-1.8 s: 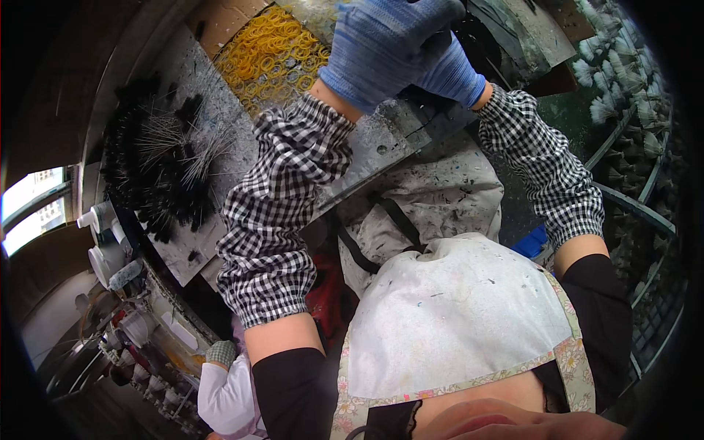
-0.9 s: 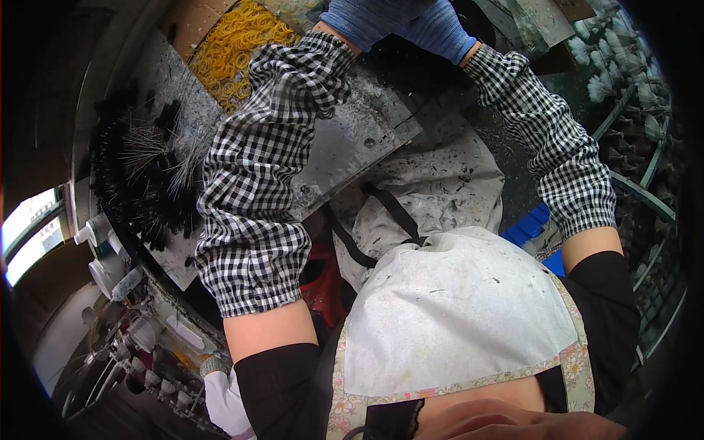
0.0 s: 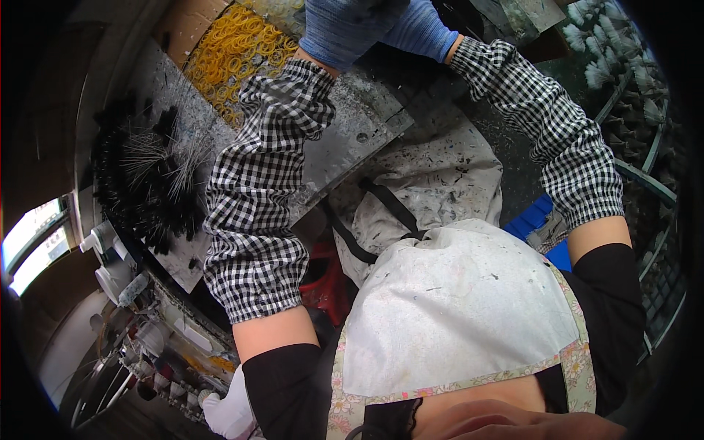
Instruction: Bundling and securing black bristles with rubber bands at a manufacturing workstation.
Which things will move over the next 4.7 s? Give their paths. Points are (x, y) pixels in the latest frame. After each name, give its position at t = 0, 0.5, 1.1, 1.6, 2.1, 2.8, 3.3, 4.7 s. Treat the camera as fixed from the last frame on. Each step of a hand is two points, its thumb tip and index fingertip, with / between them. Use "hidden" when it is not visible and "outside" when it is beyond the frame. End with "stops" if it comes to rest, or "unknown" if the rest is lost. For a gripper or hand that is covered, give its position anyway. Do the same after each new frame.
bundle of black wire-stem brushes: hidden hidden (422, 6) outside (204, 121) (234, 129) (253, 142) (299, 116)
yellow rubber band: hidden hidden hidden hidden (297, 44) (221, 55) (234, 77) hidden
left hand: outside outside outside (410, 7)/outside (283, 103)/(284, 92) (237, 86)/(231, 70) (259, 87)/(252, 71) (357, 123)/(332, 97)
right hand: (358, 9)/outside (355, 14)/outside (367, 8)/outside (364, 22)/outside (303, 48)/(279, 31) (229, 58)/(222, 48) (288, 66)/(250, 58) (398, 18)/outside

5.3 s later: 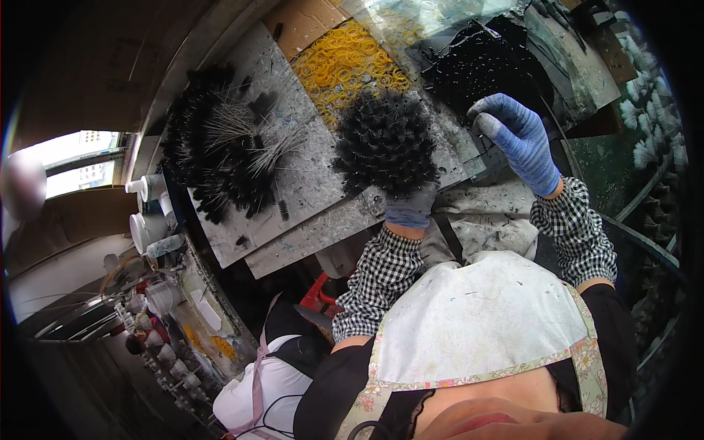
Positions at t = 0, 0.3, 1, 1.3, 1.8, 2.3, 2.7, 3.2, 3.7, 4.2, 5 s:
bundle of black wire-stem brushes: (385, 143) (399, 141) (429, 101) (470, 91) (499, 71) (497, 73) (445, 67) (446, 69) (457, 72) (489, 76) (447, 73)
yellow rubber band: hidden hidden (407, 38) (450, 47) (504, 66) (499, 69) hidden hidden hidden hidden hidden
left hand: (439, 162)/(430, 140) (405, 151)/(400, 130) (437, 55)/(432, 39) (500, 49)/(497, 29) (494, 66)/(508, 50) (490, 69)/(508, 54) outside outside (466, 15)/outside (493, 57)/(504, 36) (477, 27)/(478, 8)
right hand: (485, 121)/(474, 111) (493, 111)/(481, 98) (458, 124)/(457, 102) (484, 93)/(470, 64) (478, 84)/(469, 65) (476, 83)/(468, 72) (486, 55)/(483, 39) (451, 53)/(473, 33) (457, 54)/(454, 33) (465, 64)/(465, 48) (460, 64)/(459, 43)

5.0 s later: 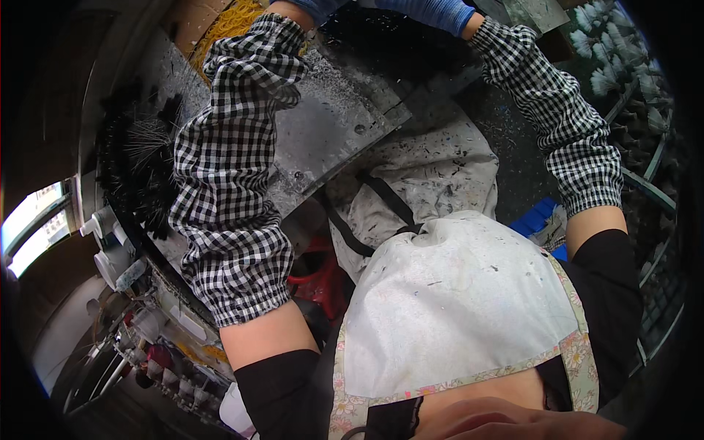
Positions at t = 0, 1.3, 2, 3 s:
bundle of black wire-stem brushes: (352, 16) (320, 5) (376, 20) (379, 24)
right hand: (368, 4)/outside outside outside (367, 6)/outside

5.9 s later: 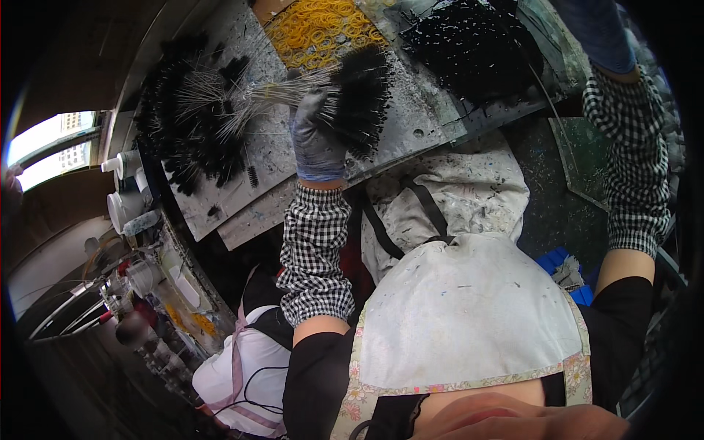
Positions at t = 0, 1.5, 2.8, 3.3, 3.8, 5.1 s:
bundle of black wire-stem brushes: (330, 97) (426, 29) (479, 32) outside (254, 88) (120, 92)
yellow rubber band: (252, 97) hidden (476, 26) (257, 54) hidden (149, 76)
left hand: (306, 97)/(308, 74) outside (463, 28)/(480, 13) (276, 40)/(299, 4) (246, 125)/(257, 93) (148, 62)/(155, 54)
right hand: outside (417, 30)/(415, 14) (457, 41)/(454, 37) (491, 63)/(499, 34) (439, 172)/(437, 159) outside

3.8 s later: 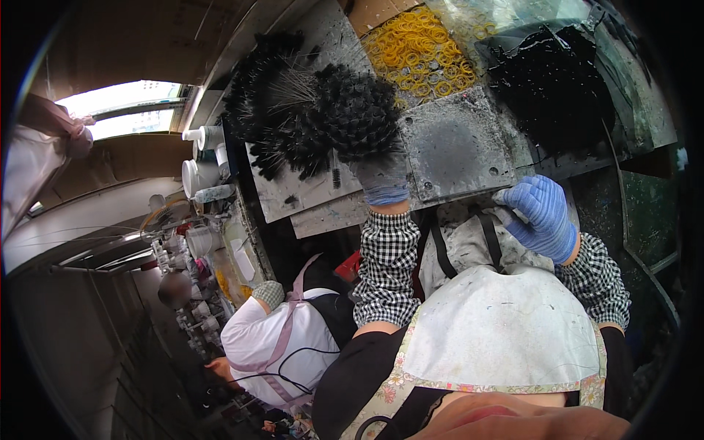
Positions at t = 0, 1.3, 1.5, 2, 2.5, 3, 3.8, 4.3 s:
bundle of black wire-stem brushes: (352, 112) (237, 102) (233, 79) (223, 89) (219, 90) (228, 50) outside outside
left hand: (336, 136)/(348, 108) (248, 66)/(254, 59) (240, 39)/(240, 40) (228, 50)/(228, 54) (218, 53)/(215, 59) (242, 16)/(232, 19) outside (391, 118)/(378, 103)
right hand: (500, 212)/(500, 201) outside outside (235, 26)/(232, 21) (228, 26)/(221, 23) (230, 14)/(212, 9) (440, 115)/(421, 99) (417, 66)/(402, 51)

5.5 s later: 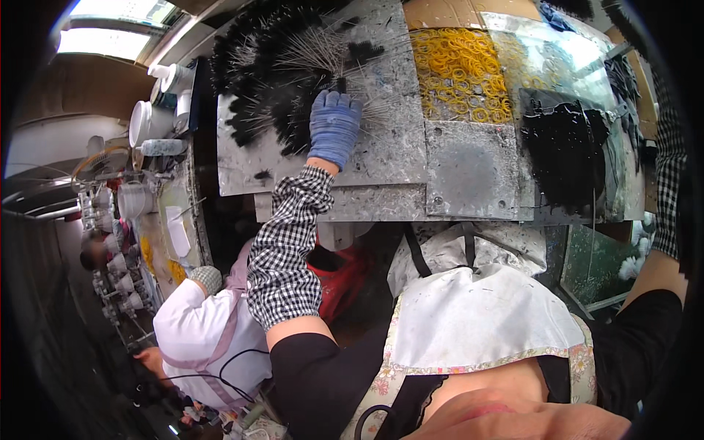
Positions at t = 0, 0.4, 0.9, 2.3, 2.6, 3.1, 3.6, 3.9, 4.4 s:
loose bunch of black wire-stem brushes: (313, 115) (306, 136) (294, 138) (315, 125) (422, 140) (361, 129) (404, 151) (402, 139) (431, 148)
small bunch of black wire-stem brushes: hidden hidden hidden (477, 106) (459, 124) hidden hidden hidden hidden
left hand: (349, 116)/(351, 109) (345, 132)/(349, 124) (328, 138)/(335, 130) (346, 122)/(352, 111) (436, 139)/(451, 115) (318, 118)/(333, 101) (362, 135)/(377, 117) (367, 125)/(378, 108) (382, 121)/(392, 106)

